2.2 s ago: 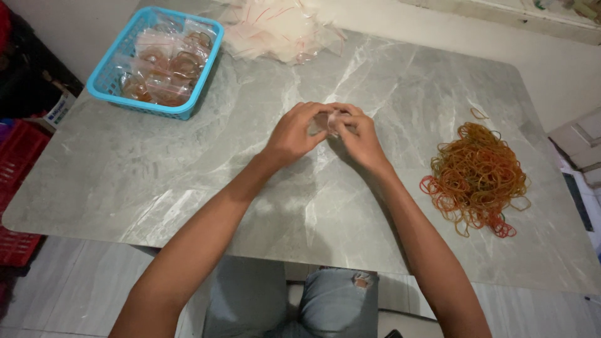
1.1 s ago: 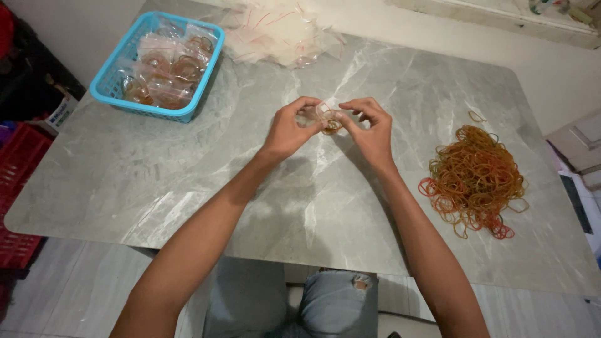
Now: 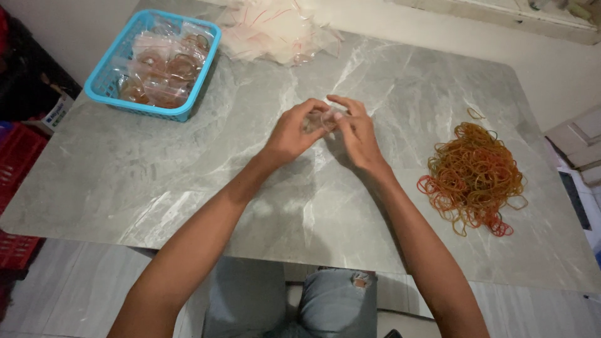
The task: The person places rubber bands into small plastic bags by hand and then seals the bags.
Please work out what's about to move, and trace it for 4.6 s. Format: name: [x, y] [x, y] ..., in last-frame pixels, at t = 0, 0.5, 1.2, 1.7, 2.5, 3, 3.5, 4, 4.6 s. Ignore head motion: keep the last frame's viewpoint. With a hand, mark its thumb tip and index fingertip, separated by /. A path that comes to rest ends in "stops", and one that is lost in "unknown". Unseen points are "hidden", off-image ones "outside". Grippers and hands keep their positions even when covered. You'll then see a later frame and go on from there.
small clear zip bag: [319, 120] [303, 103] [304, 104] [304, 106] [308, 115] [309, 114] [303, 110] [319, 121] [299, 103]
red rubber band: hidden [326, 123] [328, 122] [335, 115] [340, 104] [338, 98] [322, 110] hidden hidden
left hand: [328, 133]/[332, 109] [317, 111]/[310, 94] [318, 113]/[311, 95] [316, 117]/[311, 97] [312, 127]/[314, 104] [312, 128]/[313, 103] [308, 120]/[309, 95] [322, 134]/[328, 108] [313, 112]/[305, 93]
right hand: [337, 113]/[326, 125] [342, 124]/[341, 116] [342, 124]/[342, 120] [347, 112]/[348, 110] [350, 102]/[351, 99] [352, 99]/[354, 96] [335, 113]/[336, 111] [325, 126]/[327, 122] [339, 127]/[344, 124]

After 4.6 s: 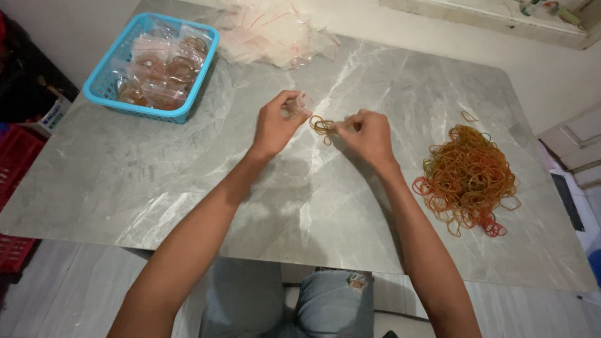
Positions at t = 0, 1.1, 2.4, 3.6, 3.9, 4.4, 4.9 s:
small clear zip bag: [298, 106] [308, 121] [315, 126] stops
left hand: [311, 115]/[303, 96] [312, 132]/[316, 113] [321, 141]/[325, 117] [326, 140]/[329, 111] [323, 141]/[329, 115] [325, 145]/[331, 115] [321, 141]/[325, 117]
right hand: [337, 130]/[342, 127] [339, 134]/[342, 131] [323, 124]/[321, 130] [333, 119]/[328, 128] [327, 128]/[325, 123] [325, 124]/[327, 117] [331, 132]/[324, 120]

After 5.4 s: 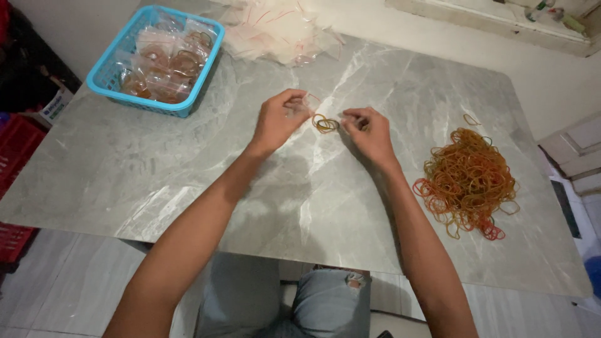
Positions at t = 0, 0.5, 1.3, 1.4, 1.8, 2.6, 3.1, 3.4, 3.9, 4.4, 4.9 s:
small clear zip bag: [302, 104] [303, 105] [307, 112] [307, 110] [310, 115] [316, 119] [317, 123] [317, 124] [319, 120] [317, 123] [308, 109]
green rubber band: [329, 124] [327, 123] [333, 119] [336, 114] [336, 107] hidden hidden hidden hidden hidden hidden
left hand: [314, 113]/[309, 95] [311, 115]/[310, 97] [309, 123]/[313, 100] [310, 122]/[313, 99] [317, 126]/[321, 103] [318, 131]/[324, 110] [318, 135]/[326, 115] [321, 135]/[328, 116] [321, 129]/[326, 112] [321, 132]/[328, 114] [314, 118]/[315, 100]
right hand: [344, 121]/[345, 112] [338, 129]/[337, 125] [344, 115]/[344, 114] [345, 112]/[347, 110] [347, 108]/[349, 106] [323, 127]/[323, 124] [327, 123]/[320, 135] [326, 120]/[322, 134] [339, 113]/[332, 117] [331, 116]/[324, 130] [338, 132]/[338, 119]

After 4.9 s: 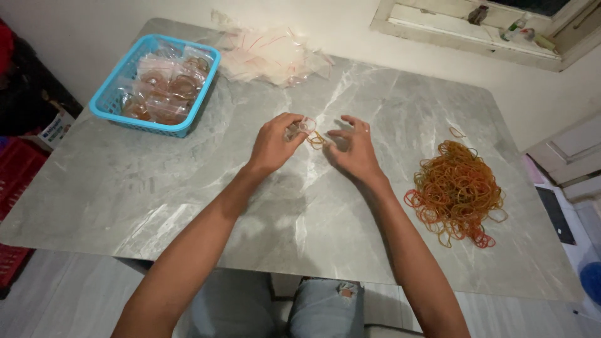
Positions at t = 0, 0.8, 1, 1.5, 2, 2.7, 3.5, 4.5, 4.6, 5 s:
small clear zip bag: [300, 128] [300, 130] [303, 133] [309, 142] [309, 140] [299, 128] [299, 130] [303, 135] [307, 140] [307, 139]
left hand: [306, 136]/[306, 119] [301, 139]/[305, 120] [303, 142]/[309, 122] [312, 152]/[320, 131] [314, 149]/[319, 131] [307, 135]/[304, 119] [305, 137]/[306, 121] [306, 145]/[311, 127] [313, 148]/[318, 132] [310, 149]/[315, 132]
right hand: [329, 148]/[329, 136] [333, 138]/[333, 135] [329, 138]/[331, 134] [321, 142]/[320, 139] [320, 137]/[315, 146] [320, 144]/[326, 135] [329, 145]/[329, 146] [317, 140]/[320, 139] [317, 141]/[319, 140] [318, 140]/[309, 145]

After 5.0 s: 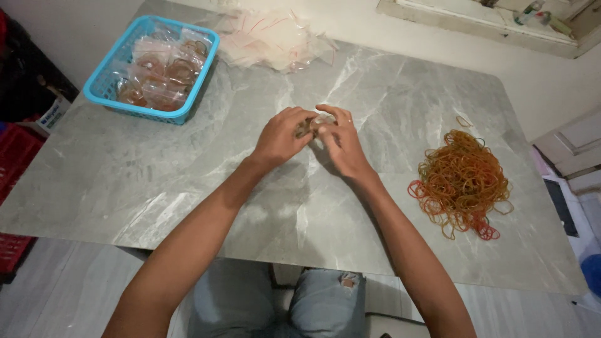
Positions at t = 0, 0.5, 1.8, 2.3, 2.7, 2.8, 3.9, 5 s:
right hand: [319, 128]/[310, 133] [318, 128]/[320, 138] [310, 138]/[311, 137] [333, 120]/[321, 130] [342, 116]/[340, 111] [336, 127]/[340, 117] [320, 133]/[319, 136] [320, 126]/[320, 125]

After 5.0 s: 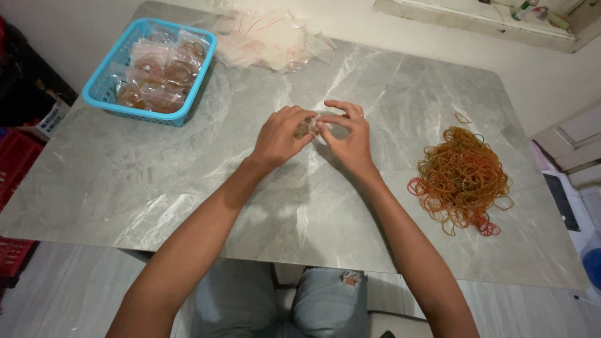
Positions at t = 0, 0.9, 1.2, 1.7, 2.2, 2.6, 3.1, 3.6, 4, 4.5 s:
left hand: [312, 136]/[317, 117] [319, 130]/[312, 112] [318, 131]/[313, 111] [318, 125]/[313, 112] [311, 116]/[308, 108] [305, 113]/[303, 110] [308, 118]/[308, 113] [313, 122]/[314, 116] stops
right hand: [318, 125]/[318, 124] [331, 122]/[328, 121] [338, 116]/[333, 118] [325, 117]/[325, 114] [329, 114]/[326, 114] [327, 115]/[325, 114] [326, 116]/[326, 116] [320, 120]/[320, 119] stops

